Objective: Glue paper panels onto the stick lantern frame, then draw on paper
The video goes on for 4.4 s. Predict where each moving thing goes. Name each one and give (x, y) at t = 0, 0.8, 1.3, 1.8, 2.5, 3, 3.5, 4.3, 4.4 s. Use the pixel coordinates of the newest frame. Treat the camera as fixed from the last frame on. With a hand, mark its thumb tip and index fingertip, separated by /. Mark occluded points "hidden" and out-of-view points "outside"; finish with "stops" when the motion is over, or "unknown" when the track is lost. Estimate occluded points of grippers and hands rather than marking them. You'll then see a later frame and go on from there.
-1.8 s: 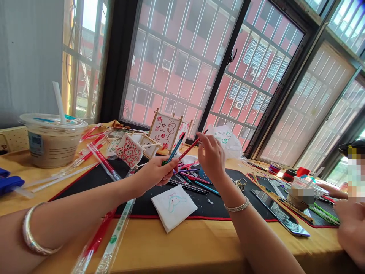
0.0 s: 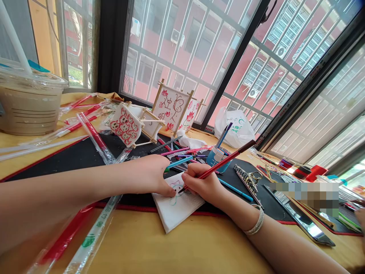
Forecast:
red pen: (221, 164) (221, 163) (222, 162) (247, 138) (252, 162) (193, 163) (193, 157) hidden hidden
light blue pen: (180, 162) (179, 163) (179, 162) (174, 154) (181, 131) (172, 142) (168, 127) (226, 175) (216, 168)
white paper napkin with bunny drawing: (177, 202) (177, 202) (177, 202) (177, 202) (191, 176) (175, 189) stops
green pen: (167, 170) (167, 170) (167, 169) (160, 160) (164, 142) hidden hidden hidden hidden
left hand: (175, 194)/(165, 183) (176, 194)/(167, 183) (175, 195)/(166, 184) (172, 176)/(161, 175) (183, 164)/(174, 159) (174, 154)/(162, 159) (175, 134)/(164, 144) (175, 171)/(166, 173) (170, 182)/(166, 181)
right hand: (182, 177)/(196, 183) (184, 176)/(198, 183) (184, 176)/(196, 183) (211, 139)/(214, 156) (220, 135)/(212, 143) (202, 152)/(199, 148) (205, 160)/(206, 162) (185, 163)/(190, 168) (172, 173)/(186, 179)

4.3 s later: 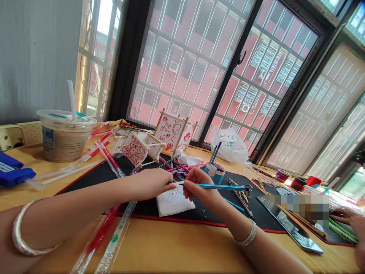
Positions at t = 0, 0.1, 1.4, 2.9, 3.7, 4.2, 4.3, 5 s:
light blue pen: (214, 186) (206, 181) (200, 182) (205, 181) (204, 184) (205, 181) (205, 182) (205, 187)
left hand: (175, 186)/(168, 188) (172, 196)/(168, 196) (169, 210)/(171, 196) (169, 208)/(176, 191) (168, 208)/(173, 196) (169, 209)/(175, 192) (169, 208)/(176, 193) (169, 208)/(172, 197)
right hand: (182, 179)/(187, 183) (173, 187)/(184, 192) (176, 189)/(184, 197) (182, 186)/(192, 192) (177, 191)/(187, 198) (182, 189)/(192, 195) (182, 189)/(191, 194) (176, 192)/(186, 199)

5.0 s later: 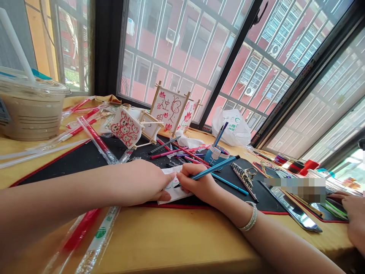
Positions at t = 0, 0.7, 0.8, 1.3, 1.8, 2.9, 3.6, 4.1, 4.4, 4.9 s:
light blue pen: (209, 170) (206, 168) (207, 167) (209, 166) (207, 168) (209, 165) (210, 164) (210, 161) (220, 159) (201, 160)
right hand: (176, 177)/(187, 184) (176, 177)/(188, 185) (177, 176)/(188, 184) (179, 175)/(191, 181) (178, 176)/(188, 183) (183, 175)/(193, 180) (185, 173)/(195, 178) (185, 167)/(195, 174) (194, 149)/(191, 155) (170, 170)/(183, 173)

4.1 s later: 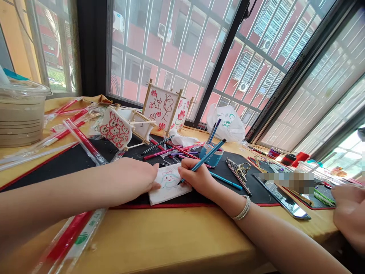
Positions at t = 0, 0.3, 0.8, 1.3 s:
light blue pen: (203, 160) (213, 157) (194, 159) (194, 168)
right hand: (178, 167)/(189, 173) (187, 148)/(184, 154) (163, 170)/(176, 173) (165, 177)/(176, 180)

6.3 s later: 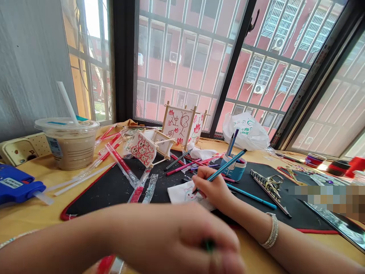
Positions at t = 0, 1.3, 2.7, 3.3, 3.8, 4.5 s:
light blue pen: (221, 169) (217, 174) (216, 175) (219, 174) stops
right hand: (194, 179)/(204, 184) (193, 187)/(203, 190) (194, 188)/(203, 191) (192, 185)/(204, 190) (194, 187)/(204, 191) (194, 188)/(204, 191)

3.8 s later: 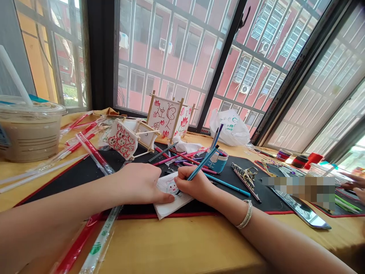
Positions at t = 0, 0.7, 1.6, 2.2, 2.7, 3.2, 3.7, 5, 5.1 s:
light blue pen: (201, 165) (201, 166) (197, 165) (219, 163) (204, 166) (214, 148) (208, 162) (222, 181) (222, 181)
white paper napkin with bunny drawing: (172, 196) (172, 196) (172, 196) (180, 171) (176, 184) (174, 192) stops
left hand: (176, 197)/(155, 188) (177, 198)/(155, 187) (163, 182)/(153, 185) (173, 152)/(166, 157) (164, 169)/(150, 168) (163, 160)/(162, 163) (179, 170)/(176, 156) (199, 174)/(173, 170) (197, 173)/(175, 170)
right hand: (176, 180)/(186, 183) (176, 180)/(186, 184) (174, 180)/(185, 184) (191, 153)/(190, 156) (182, 165)/(184, 164) (192, 148)/(191, 153) (190, 154)/(181, 163) (183, 166)/(191, 193) (182, 165)/(191, 191)

